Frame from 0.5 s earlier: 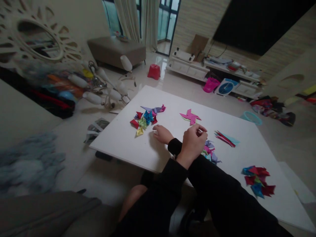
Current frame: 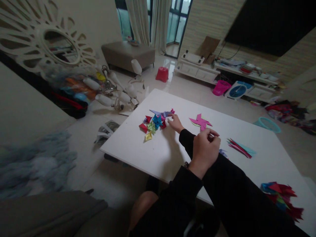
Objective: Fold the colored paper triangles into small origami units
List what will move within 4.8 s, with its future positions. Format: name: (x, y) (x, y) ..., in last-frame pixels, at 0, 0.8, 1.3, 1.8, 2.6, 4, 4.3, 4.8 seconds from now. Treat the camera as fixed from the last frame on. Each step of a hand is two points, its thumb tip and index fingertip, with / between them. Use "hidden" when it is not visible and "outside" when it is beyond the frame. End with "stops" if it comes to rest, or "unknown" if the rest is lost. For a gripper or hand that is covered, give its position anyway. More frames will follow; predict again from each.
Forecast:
lavender paper crane: (168, 115) (218, 156) (232, 157) (240, 157) (236, 157) (238, 157) (238, 158) (241, 164)
left hand: (217, 139)/(219, 137) (209, 142)/(211, 139) (221, 157)/(226, 154) (225, 151)/(230, 153) (231, 154)/(236, 155) (243, 166)/(235, 158) (242, 170)/(238, 161) (242, 177)/(241, 170)
right hand: (169, 121)/(167, 116) (230, 157)/(240, 157) (241, 162)/(243, 159) (263, 169)/(255, 167) (240, 166)/(242, 158) (247, 165)/(246, 162) (246, 162)/(243, 156) (242, 163)/(248, 161)

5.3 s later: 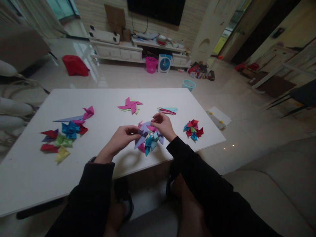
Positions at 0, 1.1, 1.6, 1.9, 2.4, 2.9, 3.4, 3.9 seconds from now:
lavender paper crane: (144, 130) hidden (145, 126) (135, 125) (130, 126) (128, 134) (126, 140) (130, 138)
red paper crane: hidden hidden (194, 124) (191, 124) (190, 123) (172, 122) (161, 126) (159, 128)
left hand: (142, 138)/(144, 134) (143, 132)/(141, 128) (148, 130)/(146, 129) (136, 124)/(134, 124) (131, 125)/(129, 125) (129, 133)/(127, 133) (125, 140)/(124, 140) (127, 139)/(127, 135)
right hand: (149, 123)/(154, 118) (157, 130)/(157, 130) (161, 125)/(162, 122) (192, 123)/(191, 123) (188, 124)/(189, 125) (173, 123)/(172, 125) (166, 128)/(164, 123) (164, 133)/(159, 128)

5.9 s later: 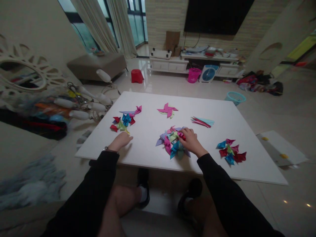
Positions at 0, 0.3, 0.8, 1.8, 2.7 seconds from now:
yellow origami unit: (127, 132) (165, 138) (173, 140) (176, 138) (233, 139)
left hand: (136, 137)/(135, 139) (161, 143)/(164, 142) (168, 146)/(171, 145) (174, 139)/(177, 137) (184, 141)/(185, 140)
right hand: (180, 137)/(178, 133) (171, 136)/(170, 134) (173, 141)/(171, 138) (174, 140)/(174, 139) (234, 139)/(233, 141)

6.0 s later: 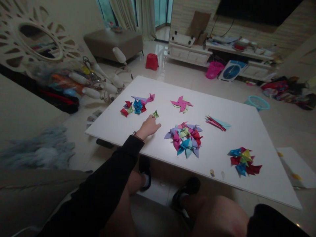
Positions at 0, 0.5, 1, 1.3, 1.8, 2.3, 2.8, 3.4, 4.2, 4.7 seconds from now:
green origami unit: (156, 115) (162, 116) (179, 124) (192, 139) (190, 134) (187, 133) (188, 130) (229, 142) (247, 157) (247, 157)
left hand: (160, 124)/(157, 124) (166, 126)/(163, 125) (178, 132)/(178, 130) (185, 147)/(187, 148) (182, 134)/(190, 136) (181, 129)/(185, 129) (180, 128)/(183, 128) (186, 131)/(186, 131) (190, 132)/(192, 128) (189, 127)/(194, 124)

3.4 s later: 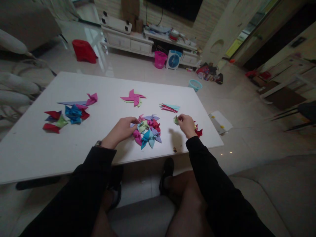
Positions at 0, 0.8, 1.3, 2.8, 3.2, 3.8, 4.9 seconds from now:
green origami unit: (177, 120) (191, 127) stops
blue origami unit: (74, 115) (74, 115) (74, 115) hidden hidden (139, 119) (141, 123)
left hand: (138, 125)/(140, 124) (142, 124)/(144, 120) (142, 119)/(147, 115) unknown
right hand: (178, 119)/(177, 120) (158, 115)/(158, 111) (127, 122)/(126, 113) (137, 119)/(136, 111) (139, 119)/(138, 113) (141, 120)/(138, 113) (142, 124)/(140, 124)

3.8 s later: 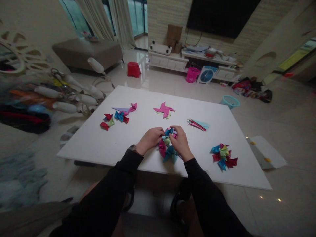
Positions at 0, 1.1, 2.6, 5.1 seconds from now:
blue origami unit: (168, 132) (169, 137) (227, 135) (237, 155)
red origami unit: (104, 126) (104, 126) (104, 126) (113, 120)
left hand: (162, 136)/(166, 138) (162, 138)/(166, 141) (172, 137)/(175, 137) (128, 122)/(126, 121)
right hand: (171, 134)/(169, 127) (170, 137)/(169, 138) (228, 138)/(226, 138) (163, 138)/(162, 132)

